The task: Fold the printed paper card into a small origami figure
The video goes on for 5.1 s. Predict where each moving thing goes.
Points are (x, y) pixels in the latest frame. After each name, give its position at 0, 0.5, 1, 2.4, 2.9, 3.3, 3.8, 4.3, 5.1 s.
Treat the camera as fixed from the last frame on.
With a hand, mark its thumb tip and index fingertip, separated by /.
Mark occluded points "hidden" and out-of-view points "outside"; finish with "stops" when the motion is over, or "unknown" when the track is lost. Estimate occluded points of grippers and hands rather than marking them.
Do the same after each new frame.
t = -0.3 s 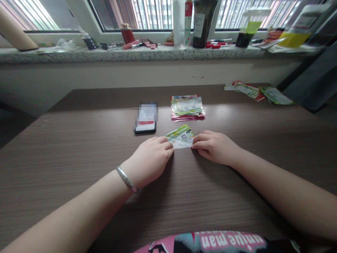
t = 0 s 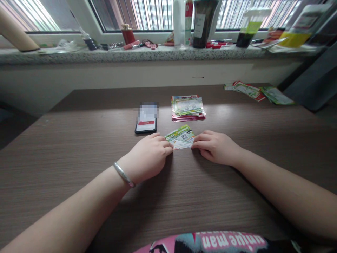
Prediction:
green and white printed paper card: (181, 138) (183, 137) (188, 147) (195, 139) (193, 142) stops
left hand: (167, 154)/(171, 156) (170, 154)/(177, 151) (171, 150)/(174, 150) (180, 159)/(188, 150) (180, 153)/(181, 152) (184, 156)/(189, 151) (183, 156)/(187, 150) (183, 155)/(186, 150) (188, 159)/(190, 153)
right hand: (201, 150)/(192, 149) (205, 147)/(197, 149) (210, 138)/(204, 141) (197, 150)/(200, 150) (197, 143)/(199, 144) (196, 142)/(201, 142) (197, 140)/(201, 141) stops

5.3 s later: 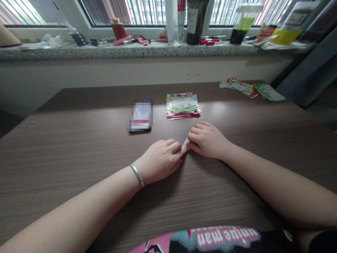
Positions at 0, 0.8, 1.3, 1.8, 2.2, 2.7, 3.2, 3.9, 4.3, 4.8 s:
green and white printed paper card: (186, 143) (186, 144) (186, 144) (186, 144) (186, 145) (185, 137) (183, 133) stops
left hand: (183, 159)/(186, 152) (182, 160)/(183, 155) (180, 159)/(184, 154) (174, 158)/(179, 157) (173, 154)/(173, 155) (180, 161)/(186, 153) (180, 159)/(183, 154) (180, 163)/(187, 150) stops
right hand: (187, 143)/(193, 142) (189, 144)/(192, 144) (188, 144)/(192, 143) (188, 144)/(192, 143) (188, 145)/(192, 145) (188, 143)/(188, 139) (189, 145)/(185, 144) (192, 143)/(187, 144) (192, 147)/(186, 149) (196, 141)/(192, 143)

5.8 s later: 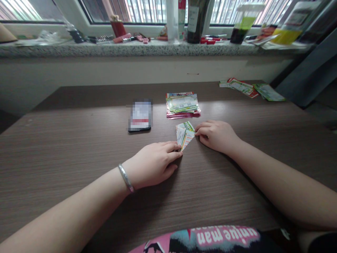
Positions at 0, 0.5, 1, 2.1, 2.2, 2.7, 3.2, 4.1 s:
left hand: (175, 166)/(184, 157) (174, 161)/(182, 159) (175, 159)/(183, 158) (173, 161)/(182, 159) (173, 161)/(182, 159) (173, 161)/(181, 158) (174, 163)/(185, 159) (171, 151)/(178, 151)
right hand: (201, 135)/(197, 136) (200, 135)/(196, 136) (190, 151)/(184, 151) (199, 137)/(192, 139) (201, 135)/(194, 136) (201, 131)/(199, 132) (194, 145)/(185, 145) (192, 150)/(184, 153)

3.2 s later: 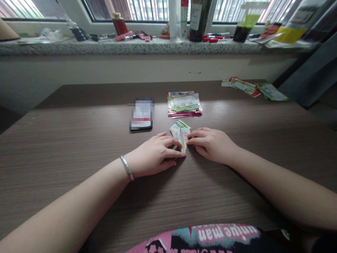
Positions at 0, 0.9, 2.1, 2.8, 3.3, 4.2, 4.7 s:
green and white printed paper card: (181, 134) (181, 135) (184, 145) (185, 137) (185, 137) (183, 141) (182, 137)
left hand: (176, 162)/(187, 158) (173, 151)/(180, 151) (177, 150)/(175, 149) (182, 163)/(187, 144) (169, 152)/(171, 140) (170, 143)/(169, 142) (169, 143)/(166, 144)
right hand: (196, 145)/(187, 145) (193, 150)/(186, 153) (194, 148)/(193, 147) (190, 145)/(194, 135) (200, 142)/(195, 137) (198, 144)/(192, 140) (199, 141)/(195, 141)

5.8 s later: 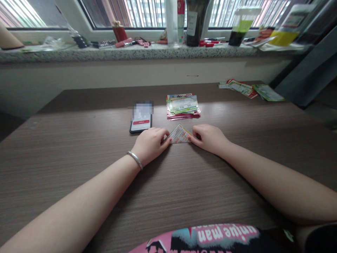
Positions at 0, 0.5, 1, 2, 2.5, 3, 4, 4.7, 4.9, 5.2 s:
left hand: (170, 139)/(167, 139) (174, 141)/(170, 135) (165, 142)/(171, 134) (170, 145)/(171, 146) (174, 152)/(174, 151) (178, 153)/(174, 153) (172, 142)/(169, 145) (171, 142)/(170, 144) (172, 147)/(174, 143) (172, 146)/(177, 143)
right hand: (189, 137)/(196, 139) (187, 140)/(195, 138) (194, 141)/(198, 141) (191, 149)/(188, 148) (190, 146)/(190, 146) (189, 148)/(190, 149) (188, 145)/(183, 146) (187, 146)/(183, 145) (189, 143)/(185, 143) (189, 143)/(186, 143)

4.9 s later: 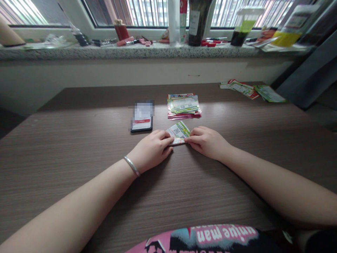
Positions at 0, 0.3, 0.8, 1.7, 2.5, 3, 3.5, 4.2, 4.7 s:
left hand: (173, 147)/(175, 143) (173, 146)/(178, 143) (173, 145)/(176, 142) (173, 146)/(178, 141) (181, 155)/(182, 141) (180, 155)/(182, 141) (180, 156)/(182, 141) (180, 157)/(184, 143) (180, 157)/(184, 143)
right hand: (189, 143)/(186, 143) (190, 143)/(187, 143) (190, 142)/(187, 143) (190, 142)/(186, 142) (192, 142)/(188, 142) (196, 140)/(193, 141) (194, 141)/(189, 142) (195, 144)/(184, 143) (199, 140)/(194, 143)

